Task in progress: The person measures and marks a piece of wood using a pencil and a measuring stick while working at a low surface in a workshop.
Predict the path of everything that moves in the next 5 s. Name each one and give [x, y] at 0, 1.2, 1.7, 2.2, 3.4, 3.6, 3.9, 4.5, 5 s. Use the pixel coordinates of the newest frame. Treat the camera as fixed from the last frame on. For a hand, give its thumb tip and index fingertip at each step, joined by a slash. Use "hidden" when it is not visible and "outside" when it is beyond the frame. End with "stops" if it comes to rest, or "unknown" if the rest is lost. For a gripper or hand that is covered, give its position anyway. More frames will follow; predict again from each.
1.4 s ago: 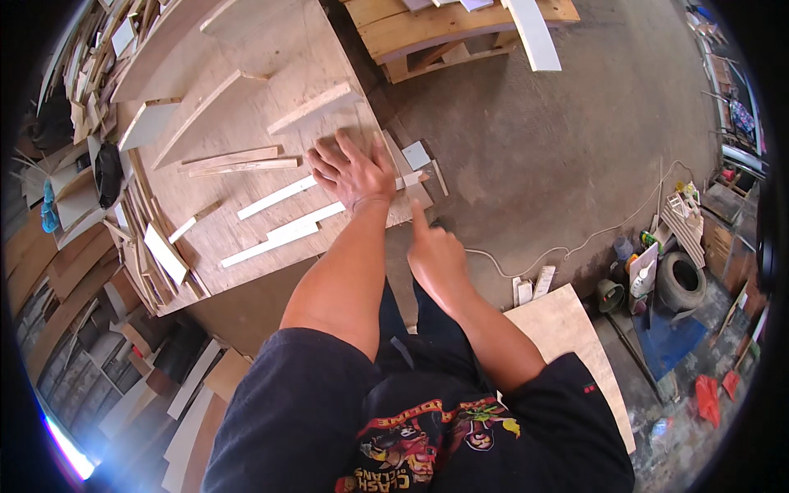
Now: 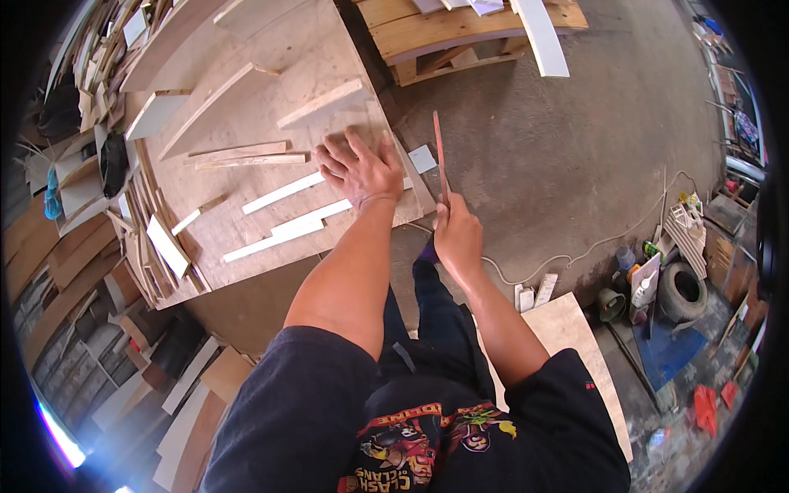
red hacksaw blade: [440, 158] hidden hidden [265, 176] [274, 170] stops
white-faced wood strip: [343, 206] [344, 234] [292, 232] [280, 241] [298, 227] [294, 228] [289, 228] [263, 240] [242, 273]
white-faced wood strip: [272, 242] [272, 242] [272, 242] [272, 242] [272, 242] [272, 242] [266, 236] [258, 231] [240, 231]
left hand: [386, 140]/[343, 129] [320, 236]/[308, 235] [261, 231]/[276, 224] [257, 240]/[269, 237] [282, 228]/[290, 228] [282, 228]/[289, 226] [282, 226]/[289, 225] [246, 245]/[257, 234] [221, 275]/[231, 269]
right hand: [440, 208]/[445, 194] [437, 197]/[434, 205] [367, 204]/[371, 212] [305, 178]/[308, 170] [330, 178]/[324, 167] [320, 194]/[312, 180] [323, 223]/[312, 206] [313, 230]/[319, 228] [279, 225]/[279, 211]

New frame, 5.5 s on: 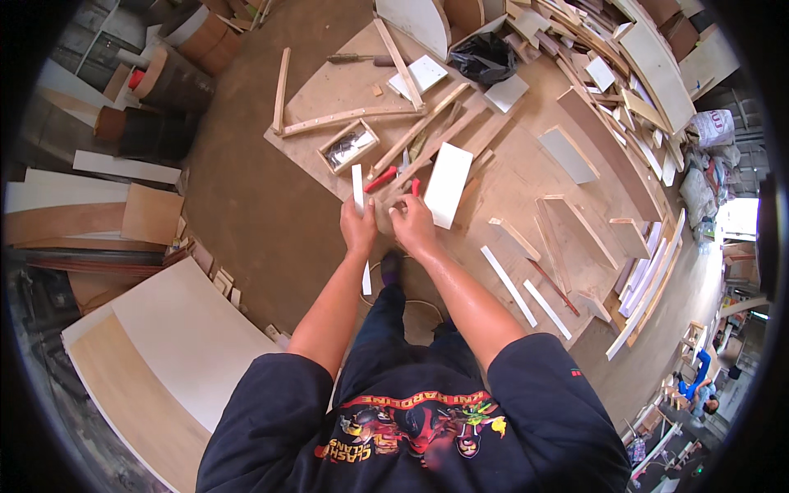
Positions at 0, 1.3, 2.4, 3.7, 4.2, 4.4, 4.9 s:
white-faced wood strip: [362, 229] [353, 222] [409, 383] [334, 447] stops
red-handled snips: [402, 168] [405, 182] [478, 394] [372, 470] stops
left hand: [372, 200]/[361, 197] [374, 208]/[365, 214] [424, 379]/[430, 367] [341, 451]/[345, 442] stops
right hand: [396, 211]/[401, 198] [392, 187]/[400, 190] [472, 400]/[483, 379] [385, 459]/[394, 461] [387, 464]/[397, 466] stops

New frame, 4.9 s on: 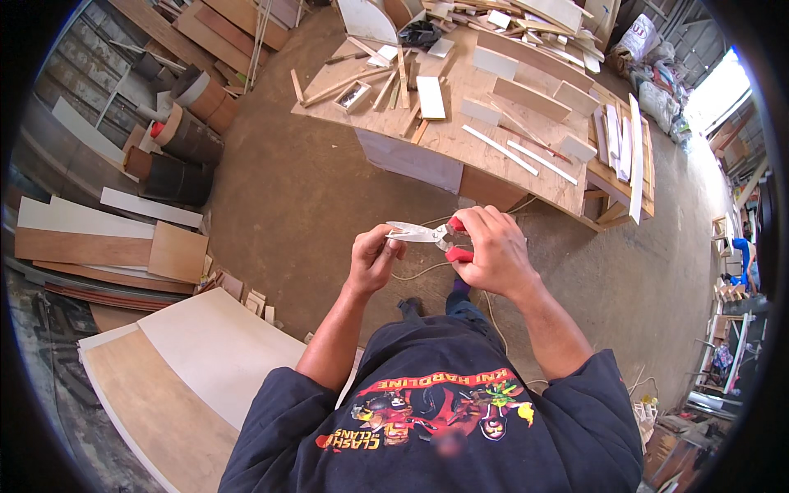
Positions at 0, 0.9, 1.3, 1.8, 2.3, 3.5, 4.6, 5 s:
white-faced wood strip: [393, 245] [387, 241] [387, 245] [384, 248] [411, 204] [407, 155] [355, 108] [352, 114]
red-handled snips: [439, 235] [434, 232] [425, 239] [423, 243] [459, 197] [440, 114] [441, 79] [439, 74]
small white rectangular board: [430, 97] [430, 97] [430, 97] [430, 97] [430, 97] [427, 98] [378, 67] [375, 69]
left hand: [398, 237]/[404, 239] [393, 234]/[401, 238] [393, 237]/[398, 244] [391, 242]/[398, 248] [418, 197]/[427, 202] [424, 124]/[415, 130] [361, 83]/[363, 90] [365, 89]/[363, 94]
right hand: [453, 256]/[461, 227] [453, 252]/[459, 228] [445, 259]/[452, 235] [442, 261]/[450, 238] [457, 228]/[468, 216] [431, 118]/[436, 128] [435, 90]/[453, 96] [434, 128]/[440, 128]

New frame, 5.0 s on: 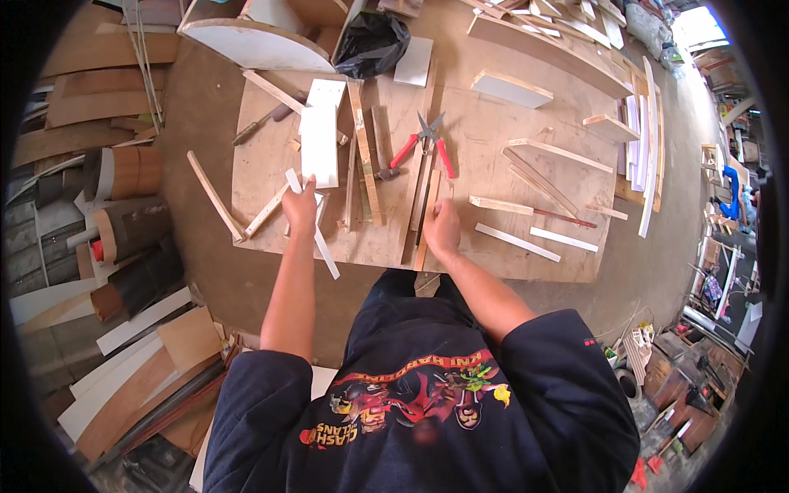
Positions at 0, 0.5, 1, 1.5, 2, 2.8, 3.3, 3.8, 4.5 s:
white-faced wood strip: [314, 226] [395, 259] [429, 268] [450, 274] [459, 278] [468, 258] [478, 249] [484, 250] [439, 264]
wooden stick with a white face: [427, 221] [423, 220] [451, 252] [476, 255] [496, 248] [481, 258] [493, 253] [499, 257] [450, 264]
left hand: [315, 176]/[313, 177] [413, 220]/[408, 219] [429, 220]/[431, 225] [446, 223]/[448, 235] [424, 228]/[445, 230] [425, 239]/[456, 230] [427, 228]/[469, 237] [419, 228]/[459, 242] [371, 247]/[406, 235]
right hand: [430, 209]/[437, 203] [426, 215]/[431, 207] [447, 238]/[440, 235] [482, 259]/[478, 265] [492, 263]/[491, 262] [496, 277]/[495, 262] [510, 267]/[510, 252] [526, 269]/[526, 255] [487, 277]/[487, 266]

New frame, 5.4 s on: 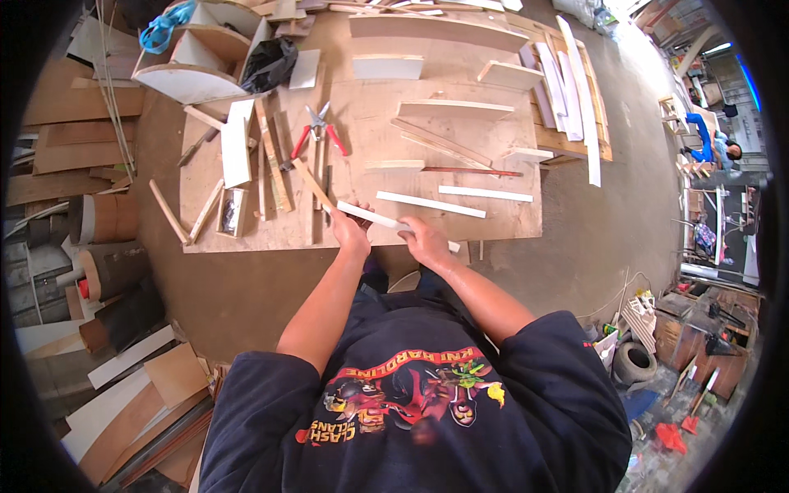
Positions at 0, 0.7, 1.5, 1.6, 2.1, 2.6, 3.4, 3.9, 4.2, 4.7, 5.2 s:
white-faced wood strip: [394, 226] [430, 207] [452, 195] stops
left hand: [327, 207]/[350, 204] [399, 209]/[380, 205] [433, 219]/[414, 214] [439, 220]/[423, 216] [476, 249]/[476, 252] [501, 241]/[501, 246] [365, 278]/[372, 276] [247, 278]/[257, 279] [199, 265]/[208, 268] [161, 238]/[169, 243] [151, 199]/[158, 206]
right hand: [403, 232]/[403, 220] [466, 220]/[468, 209] [484, 209]/[484, 193] [483, 211]/[484, 195] [489, 257]/[488, 244] [520, 253]/[517, 242] [384, 282]/[378, 269] [256, 281]/[250, 272] [204, 262]/[197, 246] [194, 222]/[196, 210] [195, 206]/[203, 202]

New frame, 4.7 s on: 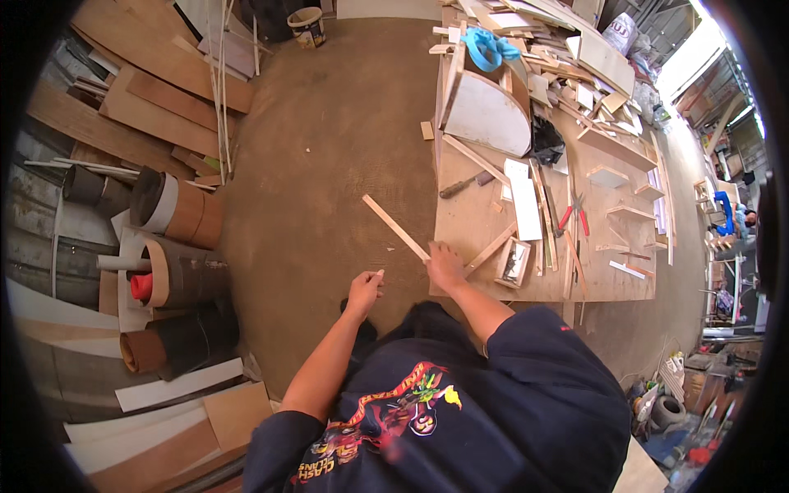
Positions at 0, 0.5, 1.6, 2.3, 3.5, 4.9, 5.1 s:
plywood offcut with one white face: hidden hidden [464, 28] [467, 41] [424, 7] [362, 285] [383, 314]
left hand: [381, 270]/[383, 278] [371, 218]/[370, 228] [396, 73]/[392, 81] [456, 50]/[452, 55] [432, 20]/[433, 39] [422, 275]/[417, 306] [445, 295]/[436, 330]
right hand: [425, 261]/[431, 248] [433, 244]/[443, 242] [402, 83]/[411, 87] [451, 54]/[454, 65] [394, 30]/[419, 40] [320, 288]/[329, 300] [329, 306]/[349, 330]

